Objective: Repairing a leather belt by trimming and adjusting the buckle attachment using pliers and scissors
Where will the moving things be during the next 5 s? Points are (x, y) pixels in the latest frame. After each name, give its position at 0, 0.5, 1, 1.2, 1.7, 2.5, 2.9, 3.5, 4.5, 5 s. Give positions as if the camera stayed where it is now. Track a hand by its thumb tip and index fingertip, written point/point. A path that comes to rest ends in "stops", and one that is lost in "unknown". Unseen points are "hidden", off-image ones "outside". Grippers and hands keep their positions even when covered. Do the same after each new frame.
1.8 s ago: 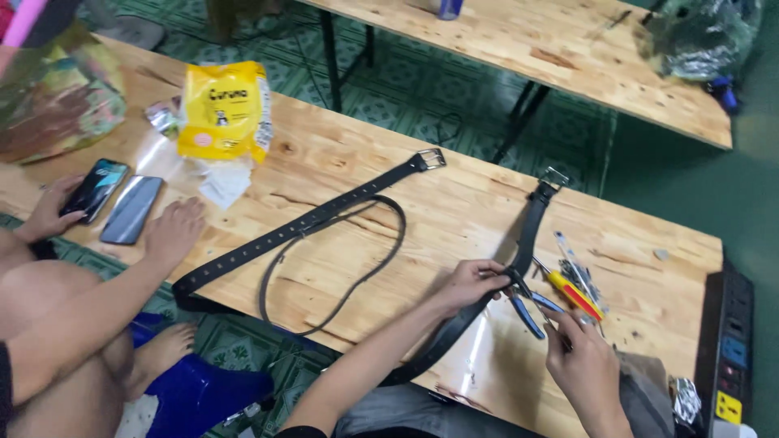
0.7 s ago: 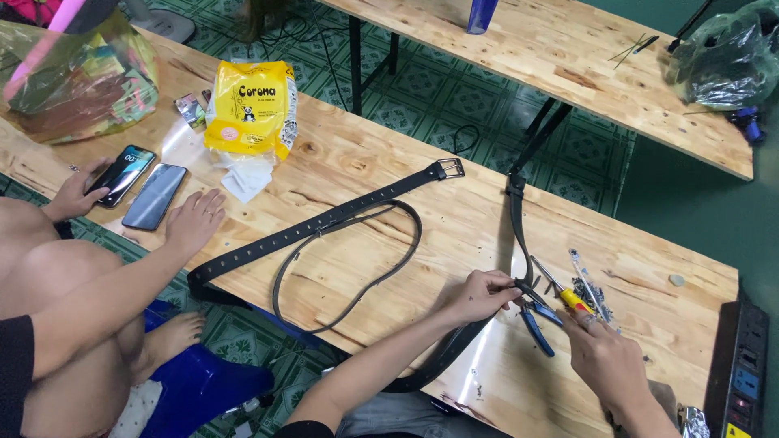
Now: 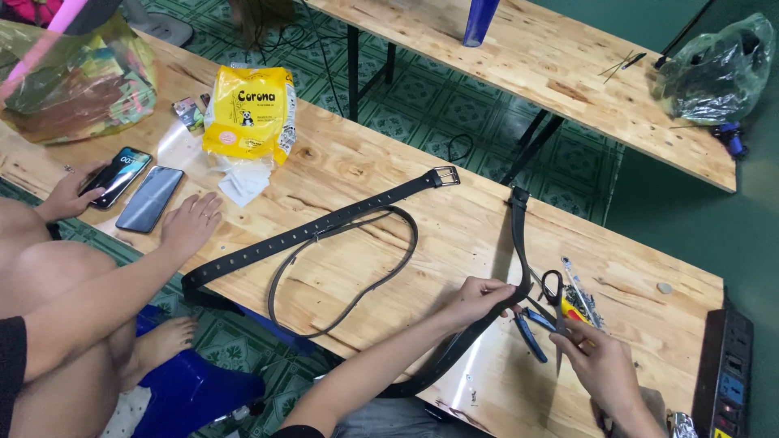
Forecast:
black-handled scissors: (559, 316) (546, 320) (559, 325) (546, 333) (553, 318) (541, 308) (542, 309) (546, 327) (559, 320) (558, 314)
left hand: (514, 291)/(523, 291) (514, 295)/(518, 293) (516, 305)/(520, 301) (514, 305)/(519, 302) (510, 297)/(513, 295) (508, 284)/(513, 291) (509, 297)/(514, 296) (510, 300)/(512, 298) (508, 299)/(511, 296) (503, 302)/(506, 298)
right hand: (554, 338)/(561, 326) (577, 341)/(555, 316) (556, 340)/(555, 333) (580, 347)/(553, 320) (549, 334)/(546, 329) (576, 350)/(551, 321) (584, 340)/(550, 319) (552, 331)/(549, 327) (584, 327)/(577, 322) (576, 353)/(570, 313)

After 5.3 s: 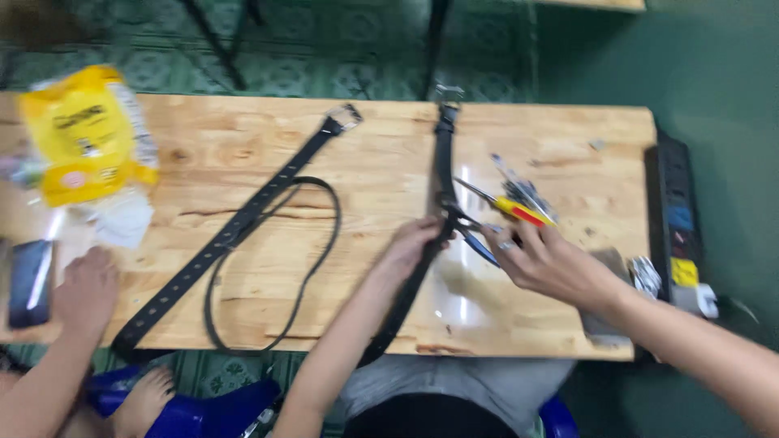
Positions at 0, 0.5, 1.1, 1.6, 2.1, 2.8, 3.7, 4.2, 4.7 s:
black-handled scissors: (475, 229) (488, 244) (483, 242) (486, 236) (476, 223) (485, 233) (470, 227) (486, 241) (465, 244)
right hand: (517, 241)/(496, 235) (494, 239)/(501, 235) (511, 239)/(488, 228) (500, 251)/(496, 220) (512, 245)/(483, 226) (509, 235)/(501, 235) (516, 258)/(479, 231) (493, 246)/(510, 246) (503, 238)/(490, 239)

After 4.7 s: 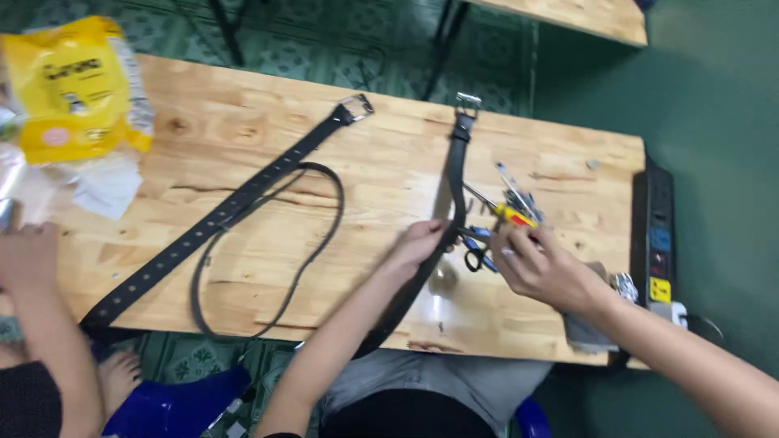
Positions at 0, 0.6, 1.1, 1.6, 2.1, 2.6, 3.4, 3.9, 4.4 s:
black-handled scissors: (484, 243) (506, 242) (512, 257) (562, 245) (581, 256) (593, 244) stops
blue-handled cutting pliers: (478, 245) (478, 245) (478, 245) (478, 245) (478, 245) (478, 245) (484, 239) (478, 229) (465, 231)
left hand: (455, 225)/(457, 230) (455, 207)/(461, 222) (467, 232)/(470, 229) (449, 214)/(452, 215) (453, 231)/(449, 221) (445, 224)/(442, 212) (445, 224)/(441, 215) (445, 218)/(440, 201) (443, 211)/(445, 199)
right hand: (522, 241)/(508, 242) (513, 253)/(508, 268) (518, 264)/(507, 277) (569, 261)/(560, 261) (588, 263)/(587, 260) (587, 257)/(600, 252) (484, 249)/(496, 229) (476, 237)/(487, 210) (460, 237)/(477, 213)

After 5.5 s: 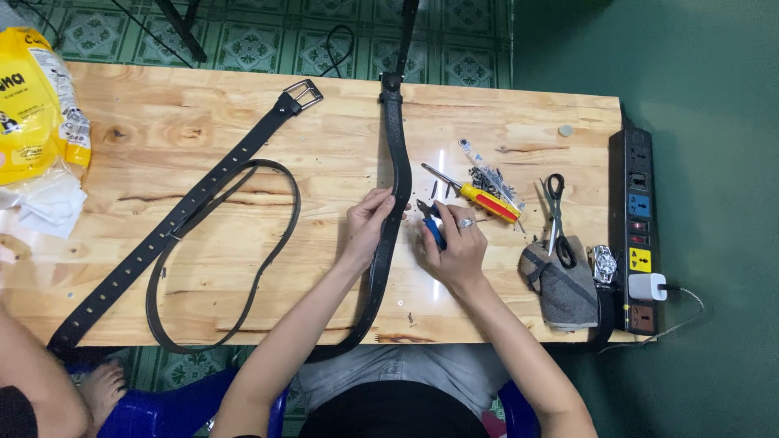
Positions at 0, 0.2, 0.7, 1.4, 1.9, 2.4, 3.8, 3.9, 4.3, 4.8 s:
left hand: (392, 197)/(395, 185) (395, 201)/(396, 187) (400, 203)/(401, 189) (402, 206)/(401, 191) (397, 203)/(400, 190) (399, 205)/(400, 190) (400, 208)/(406, 197) (396, 207)/(401, 196) (403, 209)/(404, 193) (402, 211)/(403, 194)
right hand: (421, 225)/(436, 203) (415, 227)/(430, 201) (416, 224)/(428, 202) (415, 226)/(426, 199) (425, 227)/(436, 203) (416, 227)/(429, 204) (426, 234)/(424, 214) (437, 228)/(430, 214) stops

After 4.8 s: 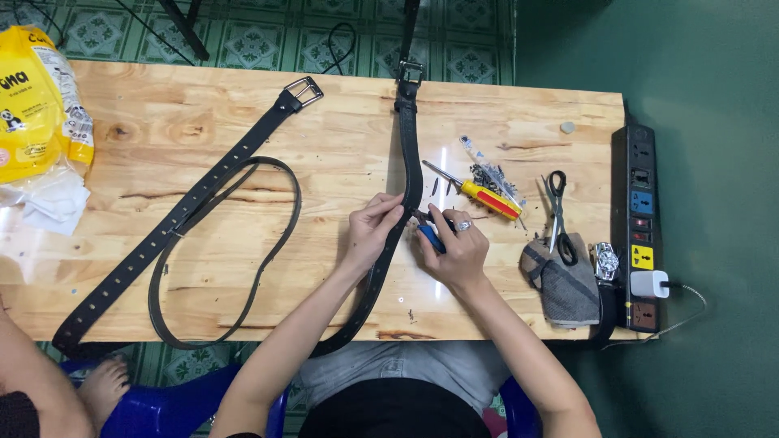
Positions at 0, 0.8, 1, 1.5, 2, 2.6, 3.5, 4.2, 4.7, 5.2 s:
black leather belt with silver buckle: (394, 235) (394, 236) (396, 234) (392, 234) (384, 238) (386, 251) (392, 247) stops
blue-handled cutting pliers: (431, 226) (433, 228) (430, 227) (438, 220) (438, 226) (436, 225) (437, 230) (444, 221) (449, 220) (445, 227)
left hand: (402, 208)/(403, 191) (402, 209)/(403, 193) (403, 209)/(404, 193) (398, 205)/(397, 189) (397, 223)/(400, 213) (396, 236)/(400, 214) (408, 230)/(411, 216) (403, 222)/(405, 219) (404, 238)/(407, 203) (404, 231)/(396, 198)
right hand: (418, 230)/(429, 206) (418, 231)/(431, 204) (418, 229)/(429, 205) (429, 222)/(442, 202) (429, 229)/(440, 204) (425, 231)/(437, 209) (424, 232)/(433, 208) (437, 225)/(445, 204) (439, 223)/(449, 203) (433, 227)/(443, 202)

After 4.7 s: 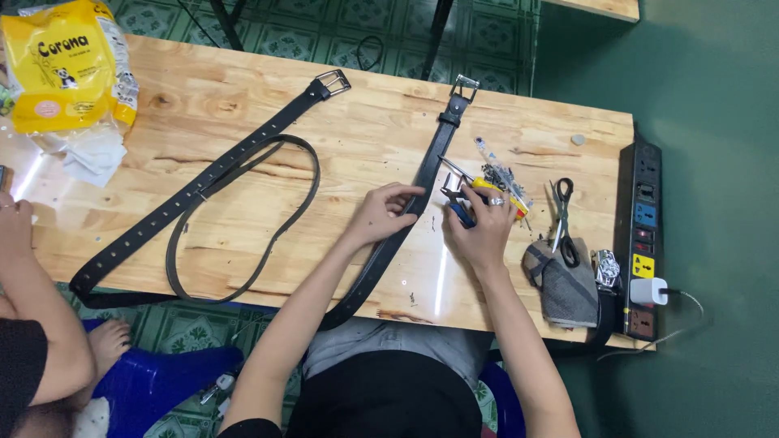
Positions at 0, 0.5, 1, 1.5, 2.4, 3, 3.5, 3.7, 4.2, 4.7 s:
black leather belt with silver buckle: (405, 223) (403, 225) (401, 226) (387, 229) (407, 228) (405, 227) (397, 224) (390, 223) (385, 224) (376, 224)
blue-handled cutting pliers: (460, 206) (456, 210) (457, 209) (450, 212) (449, 218) (448, 221) (445, 218) (447, 217) (444, 220) (439, 222)
left hand: (416, 218)/(422, 186) (416, 214)/(411, 183) (414, 209)/(413, 200) (409, 194)/(404, 199) (423, 222)/(425, 209) (428, 224)/(420, 207) (426, 213)/(424, 196) (421, 210)/(416, 198) (414, 206)/(416, 202) (403, 205)/(412, 208)
right hand: (451, 209)/(462, 188) (445, 209)/(457, 187) (446, 212)/(457, 187) (439, 215)/(450, 189) (417, 223)/(437, 203) (428, 221)/(432, 206) (429, 219)/(439, 193) (438, 214)/(444, 198) (441, 219)/(440, 204) (434, 221)/(435, 207)

